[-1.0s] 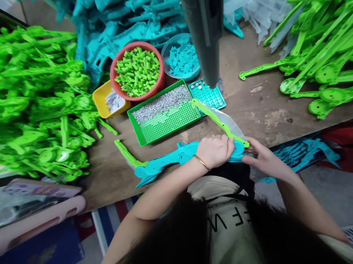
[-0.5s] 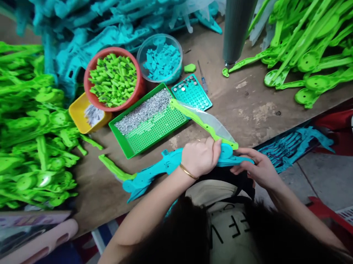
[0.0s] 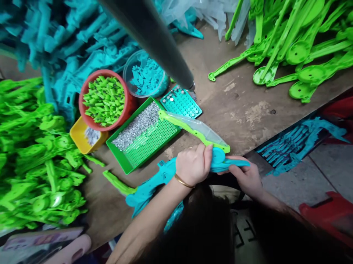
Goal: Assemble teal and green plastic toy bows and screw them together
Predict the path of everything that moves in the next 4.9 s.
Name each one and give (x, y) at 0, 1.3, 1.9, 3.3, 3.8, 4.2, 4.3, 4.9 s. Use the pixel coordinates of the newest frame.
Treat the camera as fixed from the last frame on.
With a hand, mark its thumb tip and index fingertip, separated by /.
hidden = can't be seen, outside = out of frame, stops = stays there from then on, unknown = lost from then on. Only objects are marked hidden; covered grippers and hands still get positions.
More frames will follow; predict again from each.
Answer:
teal and green toy bow: (164, 172) (196, 167) (187, 186) (182, 177) (185, 175) (167, 183) (149, 193) (156, 204)
left hand: (210, 146)/(204, 154) (112, 179)/(110, 181) (128, 196)/(117, 183) (124, 223)/(143, 205) (162, 208)/(146, 194) (162, 205)/(152, 189) (160, 209)/(149, 191) (149, 206)/(149, 207)
right hand: (227, 166)/(223, 159) (239, 154)/(236, 150) (236, 158)/(230, 143) (239, 154)/(229, 140) (230, 152)/(221, 141) unknown

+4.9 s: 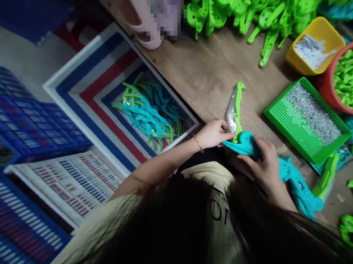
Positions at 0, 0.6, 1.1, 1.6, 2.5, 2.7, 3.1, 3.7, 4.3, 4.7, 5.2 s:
teal and green toy bow: (285, 169) (280, 171) (281, 177) (281, 181) (287, 189) (281, 180) (262, 161) (260, 152) (279, 174) (278, 176) (282, 167)
left hand: (236, 135)/(228, 131) (236, 136)/(231, 130) (236, 135)/(232, 129) (232, 132)/(228, 139) (226, 140)/(225, 139) (222, 139)/(221, 137) (221, 138)/(223, 137) (230, 147)/(233, 143) (232, 147)/(231, 144) (220, 137)/(215, 133) (232, 134)/(220, 134)
right hand: (240, 156)/(253, 136) (247, 158)/(262, 140) (247, 158)/(261, 140) (245, 156)/(258, 137) (242, 157)/(254, 136) (238, 156)/(248, 135) (238, 156)/(247, 137) (240, 153)/(250, 135) (238, 152)/(249, 135) (235, 153)/(243, 136) (240, 142)/(243, 134)

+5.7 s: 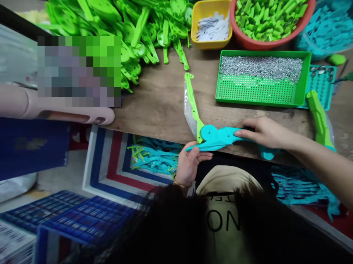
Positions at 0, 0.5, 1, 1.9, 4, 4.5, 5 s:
teal and green toy bow: (266, 147) (275, 148) (278, 152) (288, 132) (284, 137) (262, 135) (262, 134)
left hand: (199, 145)/(198, 145) (206, 148)/(203, 147) (212, 154)/(208, 156) (224, 157)/(219, 154) (207, 130)/(195, 117) (222, 131)/(216, 132) (230, 125)/(218, 129)
right hand: (234, 133)/(244, 136) (226, 138)/(232, 140) (228, 148)/(230, 142) (233, 156)/(239, 147) unknown

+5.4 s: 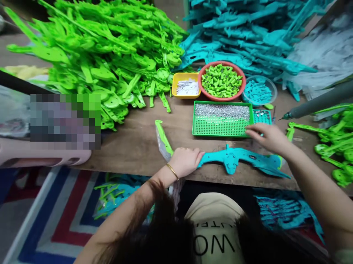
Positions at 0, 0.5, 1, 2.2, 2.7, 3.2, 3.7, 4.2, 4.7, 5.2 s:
teal and green toy bow: (230, 159) (229, 158) (228, 158) (228, 156) (227, 157) (228, 157) (242, 160) (245, 163) (238, 165) (233, 165)
dark grey electric screwdriver: (323, 101) (323, 101) (323, 101) (323, 101) (323, 101) (323, 101) (340, 93) (259, 82) (223, 91) (223, 90)
small teal battery cover: hidden hidden hidden (256, 149) (248, 153) (248, 153) hidden hidden hidden hidden
left hand: (203, 153)/(196, 156) (203, 151)/(196, 154) (203, 151)/(196, 154) (203, 150)/(194, 152) (203, 150)/(194, 153) (203, 150)/(193, 153) (216, 154)/(209, 158) (185, 133)/(179, 124) (188, 128)/(187, 130) (189, 130)/(187, 130)
right hand: (246, 131)/(243, 130) (248, 96)/(251, 92) (247, 96)/(250, 93) (257, 150)/(255, 148) (250, 154)/(250, 157) (248, 156)/(243, 151) (327, 111)/outside (233, 86)/(236, 72) (197, 93)/(198, 90) (195, 91)/(200, 88)

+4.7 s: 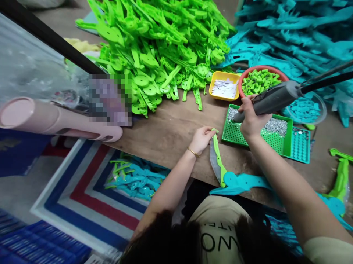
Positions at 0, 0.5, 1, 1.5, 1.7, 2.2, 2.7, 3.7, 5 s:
teal and green toy bow: (269, 183) (265, 182) (259, 182) (259, 180) (264, 171) (261, 168) (273, 167) (263, 171) (273, 171)
dark grey electric screwdriver: (271, 100) (275, 101) (250, 111) (247, 109) (279, 99) (269, 101) (268, 131) (276, 102) (272, 148)
left hand: (219, 130)/(216, 131) (220, 133)/(216, 131) (221, 134)/(218, 132) (220, 133)/(216, 130) (215, 127)/(211, 122) (224, 148)/(210, 129) (226, 148)/(215, 139) (223, 157)/(214, 140) (225, 153)/(214, 141)
right hand: (246, 98)/(244, 94) (248, 96)/(250, 93) (221, 111)/(225, 110) (221, 108)/(225, 101) (250, 94)/(258, 91) (243, 102)/(249, 98) (243, 127)/(254, 118) (258, 97)/(264, 94) (238, 150)/(246, 140)

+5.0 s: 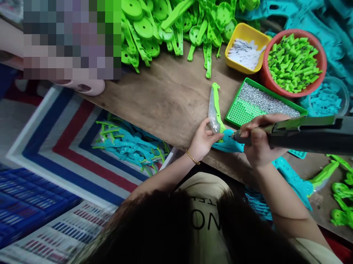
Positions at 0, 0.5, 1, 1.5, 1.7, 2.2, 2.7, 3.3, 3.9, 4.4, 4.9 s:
teal and green toy bow: (274, 161) (264, 158) (262, 154) (259, 154) (260, 155) (270, 164) (272, 160) (264, 151) (269, 172) (268, 158) (266, 152)
dark grey electric screwdriver: (303, 135) (326, 84) (311, 87) (305, 90) (309, 91) (305, 151) (310, 135) (318, 90) (323, 108) (331, 132) (318, 95)
left hand: (227, 135)/(215, 119) (225, 134)/(214, 119) (224, 135)/(213, 120) (225, 136)/(213, 120) (223, 133)/(213, 120) (223, 133)/(215, 119) (221, 132)/(213, 124) (216, 143)/(211, 141) (215, 142)/(207, 138) (213, 141)/(206, 139) (213, 139)/(206, 138)
right hand: (250, 132)/(265, 121) (299, 72)/(307, 66) (282, 77)/(290, 74) (279, 79)/(286, 77) (286, 76)/(296, 74) (243, 145)/(268, 129) (264, 119)/(282, 108) (293, 76)/(304, 73) unknown

